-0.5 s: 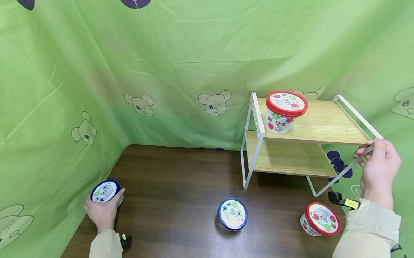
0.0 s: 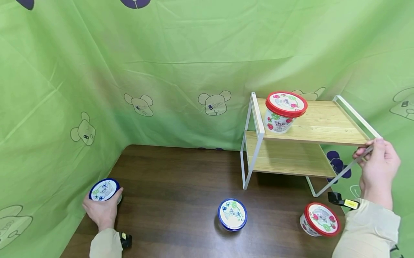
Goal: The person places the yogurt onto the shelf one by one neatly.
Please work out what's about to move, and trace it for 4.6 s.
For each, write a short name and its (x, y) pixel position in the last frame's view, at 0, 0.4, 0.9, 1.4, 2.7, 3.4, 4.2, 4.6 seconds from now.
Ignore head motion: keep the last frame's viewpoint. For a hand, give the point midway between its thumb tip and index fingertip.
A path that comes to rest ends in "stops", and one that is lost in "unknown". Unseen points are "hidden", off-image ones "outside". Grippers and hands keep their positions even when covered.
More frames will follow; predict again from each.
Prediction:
blue-lidded yogurt tub: (106, 192) (107, 188) (111, 185) (115, 182) (126, 179) (130, 177) (142, 174) (148, 172)
left hand: (107, 193) (109, 188) (113, 186) (117, 181) (126, 177) (130, 175) (142, 172) (148, 169)

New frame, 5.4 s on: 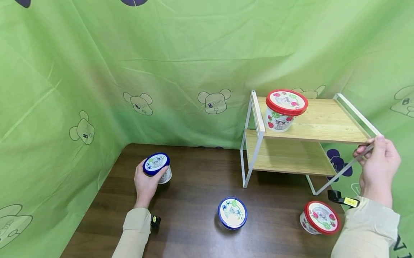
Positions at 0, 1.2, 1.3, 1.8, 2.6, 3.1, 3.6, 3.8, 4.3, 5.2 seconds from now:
blue-lidded yogurt tub: (158, 168) (175, 164) (176, 164) (182, 162) (197, 161) (202, 159) (208, 159) (209, 159) (214, 160) (224, 161)
left hand: (159, 165) (177, 160) (179, 160) (185, 158) (200, 156) (205, 155) (211, 154) (212, 153) (218, 155) (229, 157)

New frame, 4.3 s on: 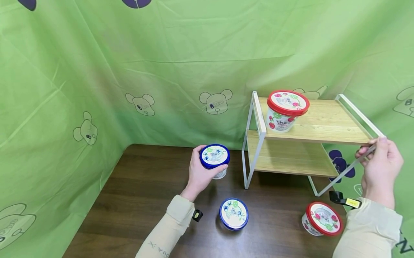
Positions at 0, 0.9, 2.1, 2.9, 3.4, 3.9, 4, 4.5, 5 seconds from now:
blue-lidded yogurt tub: (215, 161) (226, 162) (240, 166) (255, 176) (264, 177) (273, 178) (276, 178) (288, 174) (294, 166)
left hand: (219, 156) (230, 158) (246, 164) (260, 174) (269, 176) (280, 177) (282, 177) (296, 174) (301, 166)

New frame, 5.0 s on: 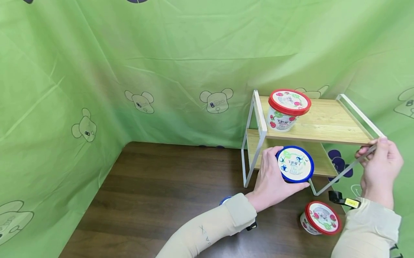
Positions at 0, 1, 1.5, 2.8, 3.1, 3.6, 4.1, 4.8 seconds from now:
blue-lidded yogurt tub: (294, 166) (288, 152) (279, 151) (276, 149) stops
left hand: (301, 166) (296, 149) (284, 147) (280, 143) (282, 142) (288, 143) (293, 150) (295, 160)

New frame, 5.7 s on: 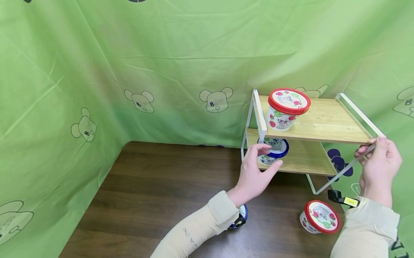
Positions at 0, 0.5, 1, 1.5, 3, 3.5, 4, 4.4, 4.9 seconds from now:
left hand: (281, 155) (271, 143) (269, 133) stops
right hand: (385, 137) (385, 138) (385, 138) (384, 137) (382, 135) (386, 137) (386, 143) (382, 146) (360, 154)

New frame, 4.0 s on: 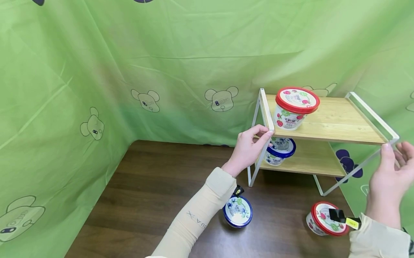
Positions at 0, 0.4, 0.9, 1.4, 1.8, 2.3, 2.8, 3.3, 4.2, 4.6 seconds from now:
right hand: (399, 144) (395, 147) (371, 155) (337, 163) (308, 171) (288, 176) (275, 180) (264, 183) (243, 202) (240, 209)

